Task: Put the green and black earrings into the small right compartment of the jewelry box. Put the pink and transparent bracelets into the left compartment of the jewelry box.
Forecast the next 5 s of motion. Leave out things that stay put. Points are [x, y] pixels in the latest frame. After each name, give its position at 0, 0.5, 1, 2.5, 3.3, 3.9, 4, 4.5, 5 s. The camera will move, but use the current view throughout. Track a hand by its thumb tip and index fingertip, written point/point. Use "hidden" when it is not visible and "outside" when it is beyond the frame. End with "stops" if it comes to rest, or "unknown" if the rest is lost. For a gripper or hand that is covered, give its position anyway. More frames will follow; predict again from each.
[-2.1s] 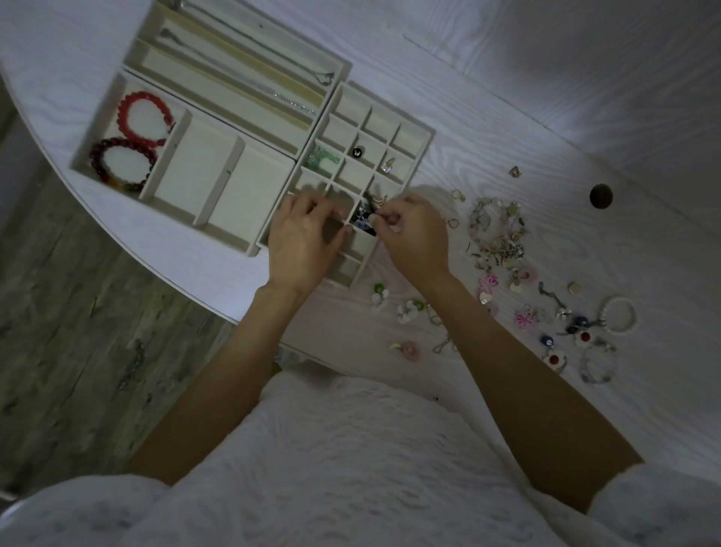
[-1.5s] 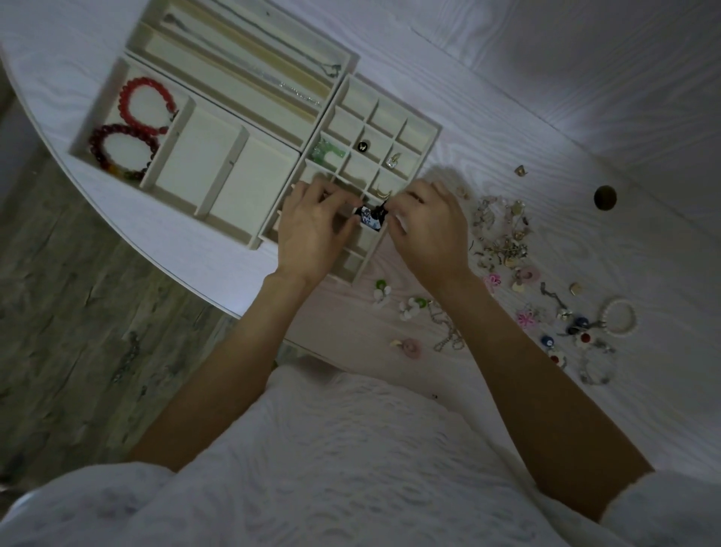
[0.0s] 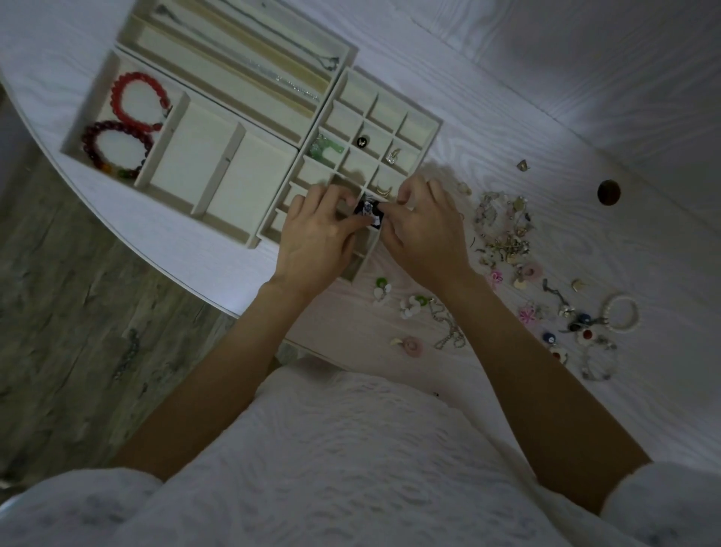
pink and transparent bead bracelet: [498, 217] [498, 217] [498, 217] [503, 217] [406, 243] [195, 139] [192, 140] [213, 137] [205, 135]
left hand: [352, 224]/[364, 218] [349, 225]/[366, 215] [337, 230]/[351, 210] [363, 256]/[371, 240] [387, 227]/[399, 213] [161, 174]/[153, 115] [141, 178]/[151, 133] [180, 159]/[192, 150] [159, 155]/[179, 145]
right hand: [391, 214]/[391, 212] [396, 224]/[386, 210] [386, 232]/[375, 221] [518, 212]/[516, 211] [427, 236]/[433, 231] [212, 112]/[210, 107] [225, 118]/[217, 110] [208, 161]/[227, 154] [206, 165]/[227, 158]

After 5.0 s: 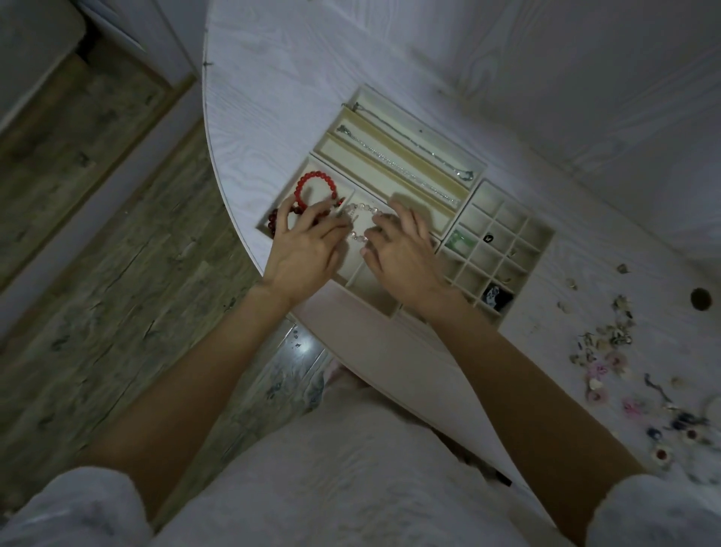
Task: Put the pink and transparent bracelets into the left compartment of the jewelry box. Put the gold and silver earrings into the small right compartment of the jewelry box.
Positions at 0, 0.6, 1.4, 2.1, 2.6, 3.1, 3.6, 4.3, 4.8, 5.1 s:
gold and silver hoop earring: [571, 284] [571, 284] [570, 283] [536, 234] [530, 234] [523, 235] [521, 233] [518, 232] [519, 230] [525, 231]
left hand: [339, 239]/[342, 229] [494, 326]/[481, 302] [487, 330]/[493, 323] [540, 302]/[468, 247] [525, 296]/[454, 240] stops
right hand: [365, 247]/[374, 241] [590, 348]/[581, 336] [575, 284]/[570, 283] [539, 229]/[538, 231] [547, 232]/[531, 228] [526, 229]/[528, 226] [529, 230]/[529, 230] [524, 222]/[524, 222] [529, 226]/[538, 222] [535, 219]/[535, 215]

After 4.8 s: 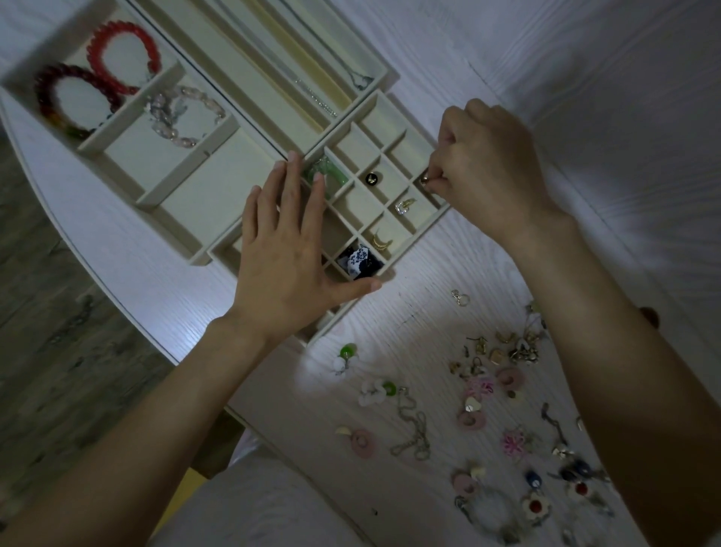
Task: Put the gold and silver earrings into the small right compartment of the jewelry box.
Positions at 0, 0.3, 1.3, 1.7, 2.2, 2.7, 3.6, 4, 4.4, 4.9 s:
gold and silver hoop earring: [460, 298] [460, 298] [460, 298] [460, 298] [460, 298] [460, 298] [458, 298] [466, 219] [440, 178] [437, 183]
right hand: [442, 178]/[453, 173] [448, 167]/[450, 162] [432, 178]/[433, 167] [439, 171]/[433, 175] [433, 181]/[439, 181] [447, 177]/[434, 177] [459, 306]/[461, 311] [480, 223]/[479, 224] [468, 168]/[467, 172] [450, 183]/[452, 187]

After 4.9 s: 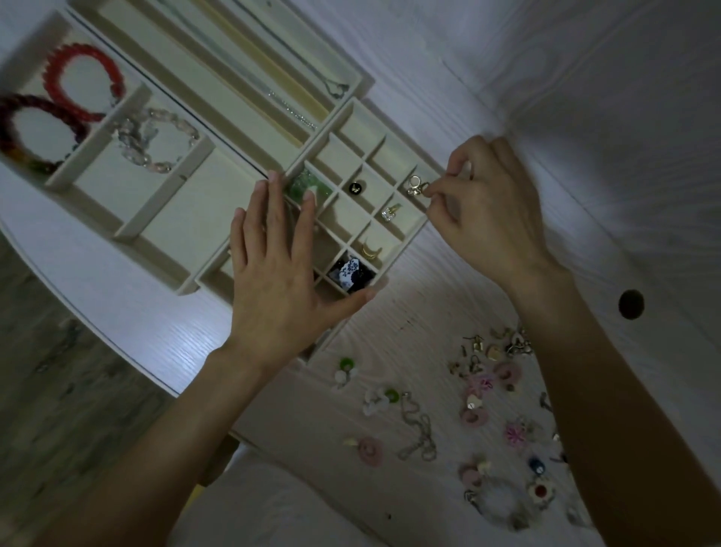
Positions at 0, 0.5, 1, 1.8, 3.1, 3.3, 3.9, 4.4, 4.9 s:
right hand: [435, 190]/[437, 193] [440, 190]/[442, 196] [440, 189]/[441, 197] [448, 175]/[441, 181] [449, 194]/[434, 187] [450, 201]/[431, 198] [423, 181]/[420, 182] [432, 179]/[428, 190] [421, 180]/[419, 180]

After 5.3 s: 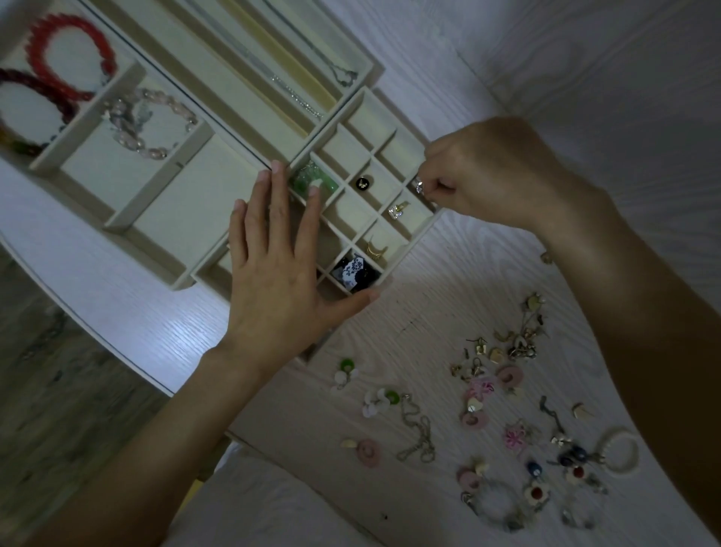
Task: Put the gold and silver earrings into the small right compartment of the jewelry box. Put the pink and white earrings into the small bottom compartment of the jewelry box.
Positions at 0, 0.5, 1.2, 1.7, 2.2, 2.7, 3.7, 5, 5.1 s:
pink ring earring with white heart: [509, 378] [509, 378] [509, 378] [509, 378] [509, 378] [509, 378] [557, 402] [280, 282] [280, 283]
silver hook earrings with gold charms: [472, 359] [472, 359] [472, 359] [472, 359] [472, 359] [472, 359] [450, 329] [440, 334] [440, 334]
left hand: [381, 275]/[307, 180] [381, 274]/[307, 180] [378, 275]/[305, 179] [378, 276]/[305, 180] [382, 275]/[310, 179] [378, 277]/[314, 181] [435, 332]/[438, 313] [248, 288]/[263, 262] [253, 292]/[274, 265]
right hand: [441, 184]/[455, 199] [439, 187]/[433, 199] [451, 201]/[434, 202] [450, 190]/[433, 190] [450, 195]/[435, 206] [549, 211]/[534, 188] [529, 392]/[533, 385] [310, 287]/[306, 270] [302, 293]/[305, 270]

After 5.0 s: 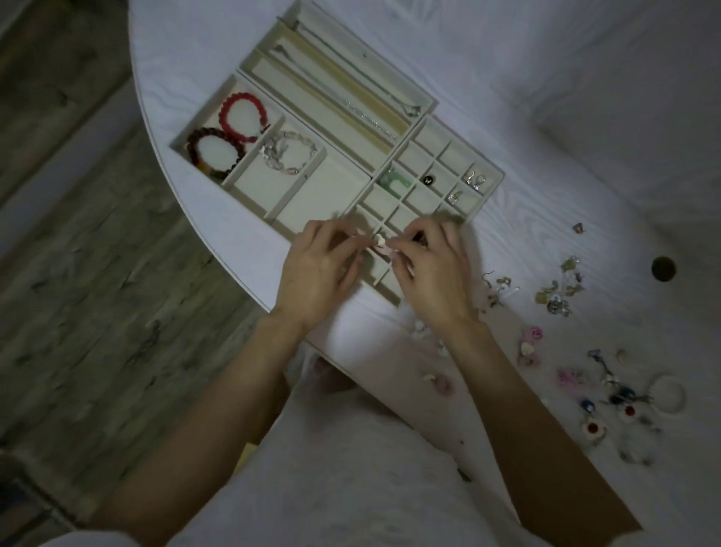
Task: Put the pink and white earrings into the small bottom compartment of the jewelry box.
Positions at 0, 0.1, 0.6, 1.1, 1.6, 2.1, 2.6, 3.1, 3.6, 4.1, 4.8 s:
pink ring earring with white heart: [527, 354] [527, 354] [527, 354] [527, 354] [527, 354] [527, 354] [527, 354] [522, 349] [504, 354] [508, 342] [524, 335]
left hand: [357, 252]/[364, 237] [361, 255]/[370, 240] [369, 248]/[378, 237] [354, 246]/[372, 229] [362, 243]/[376, 230] [367, 247]/[389, 237] [373, 264]/[389, 247] [396, 302]/[401, 283] [397, 302]/[397, 277] [399, 302]/[399, 294] [401, 301]/[398, 289]
right hand: [398, 251]/[393, 241] [392, 257]/[391, 243] [384, 245]/[396, 237] [395, 243]/[399, 242] [394, 246]/[397, 247] [397, 250]/[395, 251] [448, 271]/[439, 262] [520, 355]/[535, 353] [506, 349]/[523, 351] [518, 329]/[517, 329] [523, 327]/[520, 322]

